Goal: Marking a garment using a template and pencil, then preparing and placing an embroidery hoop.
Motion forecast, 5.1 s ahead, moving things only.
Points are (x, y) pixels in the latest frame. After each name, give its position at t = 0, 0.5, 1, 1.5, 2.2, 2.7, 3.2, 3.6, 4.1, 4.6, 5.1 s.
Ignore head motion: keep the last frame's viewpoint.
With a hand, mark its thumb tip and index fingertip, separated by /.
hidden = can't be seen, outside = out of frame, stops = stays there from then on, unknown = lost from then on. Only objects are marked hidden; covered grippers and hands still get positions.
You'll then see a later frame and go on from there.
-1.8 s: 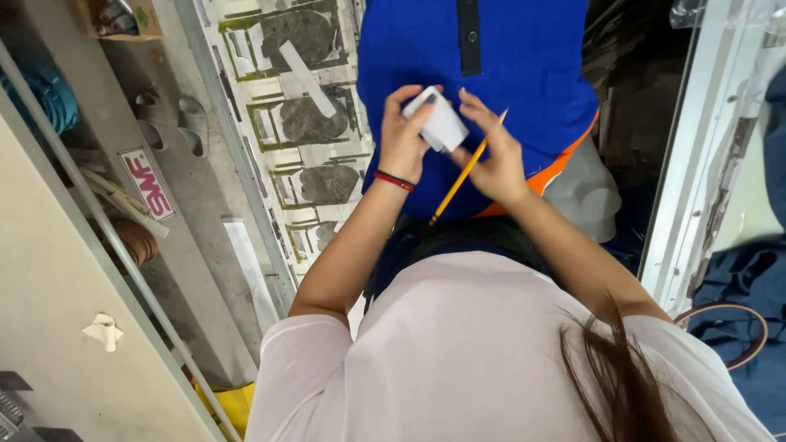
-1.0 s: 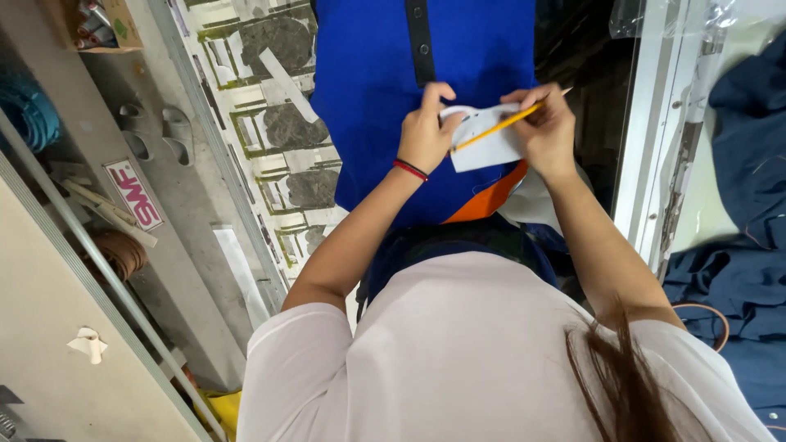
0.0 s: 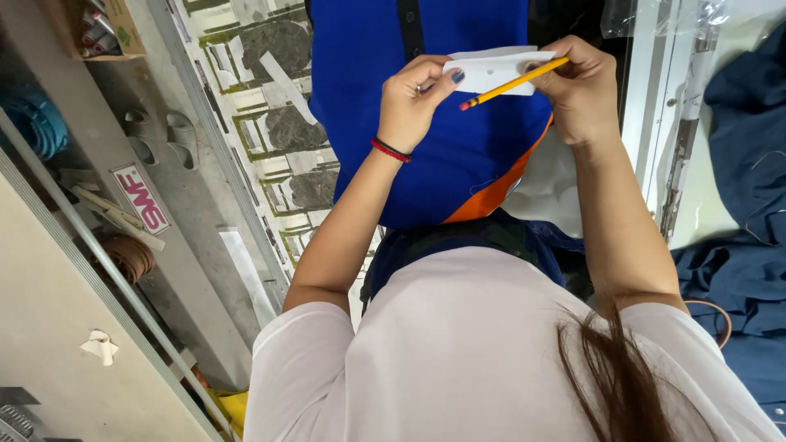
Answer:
white paper template: (495, 71) (496, 84) (498, 154) (498, 43) (500, 50) (501, 48) (490, 58) stops
yellow pencil: (522, 80) (576, 124) (509, 169) (531, 57) (526, 65) (526, 70) (524, 78) stops
left hand: (456, 76)/(454, 87) (455, 94)/(428, 68) (477, 162)/(488, 153) (467, 171)/(480, 141) (454, 172)/(468, 176) (481, 170)/(493, 140) (478, 172)/(492, 143) (479, 169)/(492, 143) (476, 170)/(492, 142) (476, 169)/(492, 141) (477, 169)/(491, 133)
right hand: (523, 70)/(534, 59) (526, 89)/(561, 94) (492, 160)/(528, 146) (508, 50)/(546, 34) (509, 56)/(548, 40) (514, 51)/(549, 46) (512, 53)/(542, 48) (511, 53)/(541, 49) (509, 53)/(538, 50) (508, 54)/(537, 53) (507, 57)/(537, 57)

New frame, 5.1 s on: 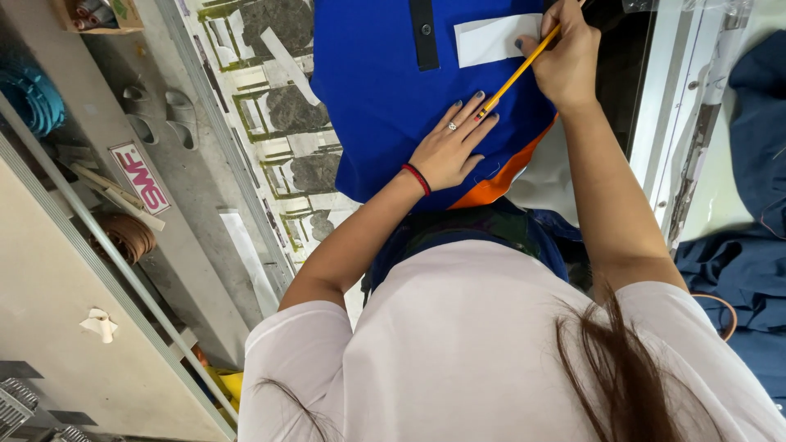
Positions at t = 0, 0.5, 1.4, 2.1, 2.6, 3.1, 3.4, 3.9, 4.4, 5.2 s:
white paper template: (500, 41) (499, 40) (496, 40) (499, 39) (503, 57) stops
yellow pencil: (531, 59) (526, 59) (503, 62) (513, 65) (513, 83) (519, 96) (522, 94) (523, 97) (525, 96) (579, 45)
left hand: (483, 155)/(498, 117) (491, 127)/(490, 78) (491, 129)/(490, 75) (491, 131)/(489, 78) (438, 129)/(448, 148) (479, 45)/outside (476, 98)/(499, 73) (483, 131)/(495, 88) (486, 120)/(496, 88) (489, 121)/(494, 91)
right hand: (518, 36)/(551, 37) (517, 39)/(547, 42) (526, 41)/(520, 26) (514, 61)/(513, 52) (499, 102)/(509, 50) (494, 103)/(509, 67) (498, 100)/(505, 54) (504, 84)/(507, 56) (509, 79)/(508, 54) (527, 32)/(529, 34)

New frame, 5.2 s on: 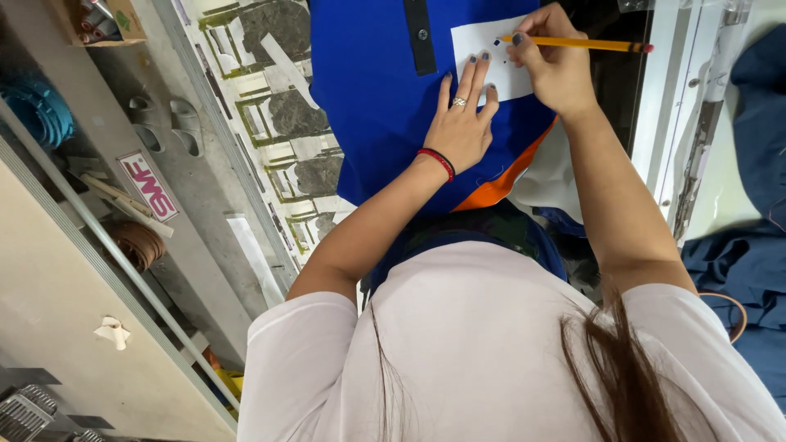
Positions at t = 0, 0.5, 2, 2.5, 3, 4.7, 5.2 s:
white paper template: (496, 60) (496, 60) (502, 66) (762, 158) stops
yellow pencil: (574, 43) (552, 49) (555, 83) (605, 126) (651, 167) (615, 168) outside
left hand: (486, 121)/(490, 91) (488, 124)/(491, 91) (493, 124)/(498, 89) (471, 153)/(482, 140) (328, 89)/(333, 89) (353, 116)/(327, 84) (353, 99)/(307, 69)
right hand: (520, 32)/(522, 33) (508, 39)/(513, 42) (530, 61)/(547, 53) unknown

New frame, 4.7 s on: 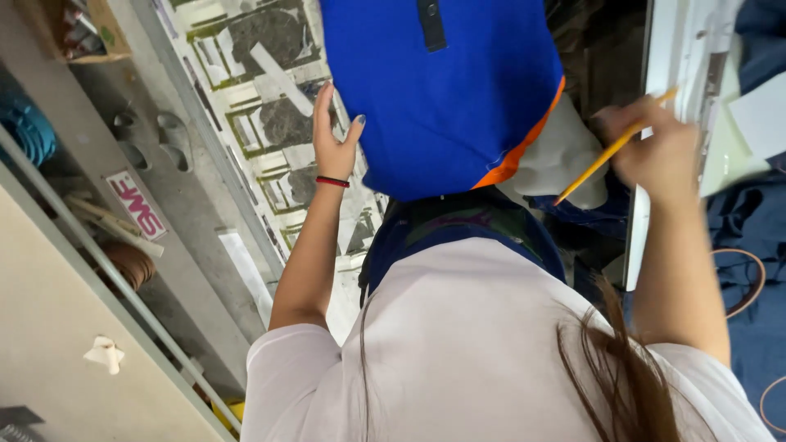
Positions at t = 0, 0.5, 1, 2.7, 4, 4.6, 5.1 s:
yellow pencil: (618, 144) (768, 76) stops
blue polo shirt with black and orange trim: (442, 71) (442, 71) (442, 71) (427, 70) (422, 80) stops
left hand: (357, 115)/(330, 85) (355, 100)/(309, 71) (375, 99)/(332, 65) (407, 72)/(387, 24) (393, 103)/(369, 93) (385, 104)/(377, 96) (395, 102)/(377, 83)

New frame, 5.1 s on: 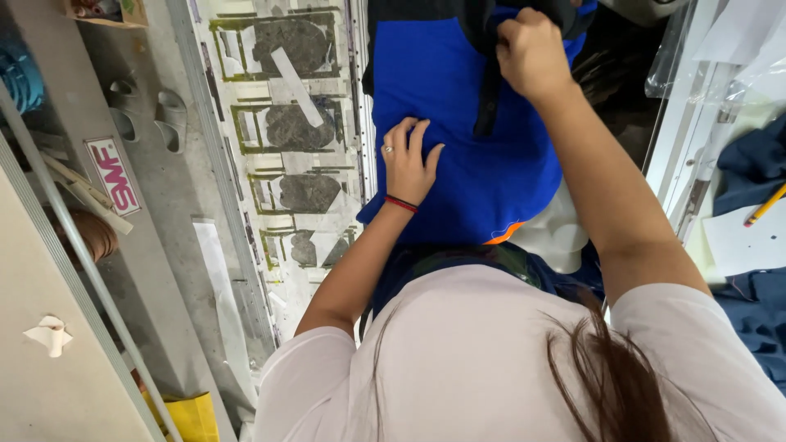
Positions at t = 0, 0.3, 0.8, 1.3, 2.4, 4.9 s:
blue polo shirt with black and orange trim: (469, 129) (470, 121) (469, 120) (475, 122) hidden (471, 111)
left hand: (440, 141)/(428, 120) (443, 143)/(430, 122) (434, 130)/(430, 119) (438, 128)/(436, 120) (445, 183)/(443, 169) (439, 126)/(418, 91)
right hand: (507, 38)/(507, 38) (514, 41)/(510, 43) (511, 43)/(507, 38) (493, 53)/(519, 49) unknown

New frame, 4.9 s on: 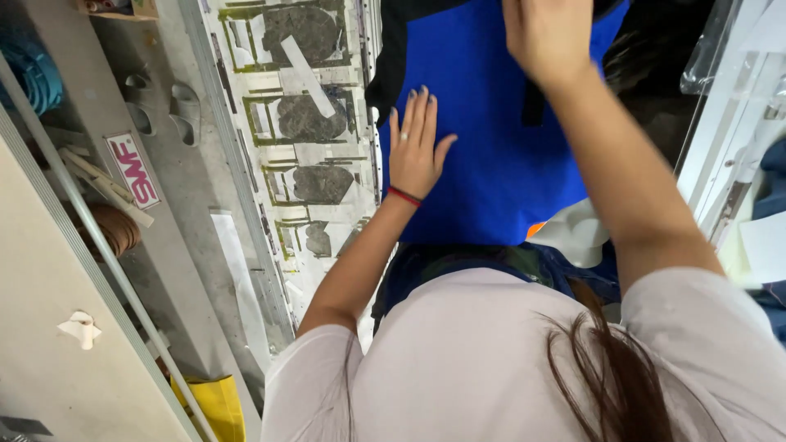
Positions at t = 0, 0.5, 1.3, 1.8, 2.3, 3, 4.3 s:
blue polo shirt with black and orange trim: (489, 120) (491, 121) (491, 125) (493, 124) (500, 118) (505, 111) (494, 144)
left hand: (454, 133)/(433, 99) (459, 135)/(433, 100) (450, 135)/(451, 129) (460, 123)/(460, 94) (473, 80)/(471, 38) (481, 44)/(489, 1) (396, 249)/(401, 245)
right hand: (516, 3)/outside (522, 53)/(551, 39) (529, 43)/(532, 34) (544, 39)/(557, 40) unknown

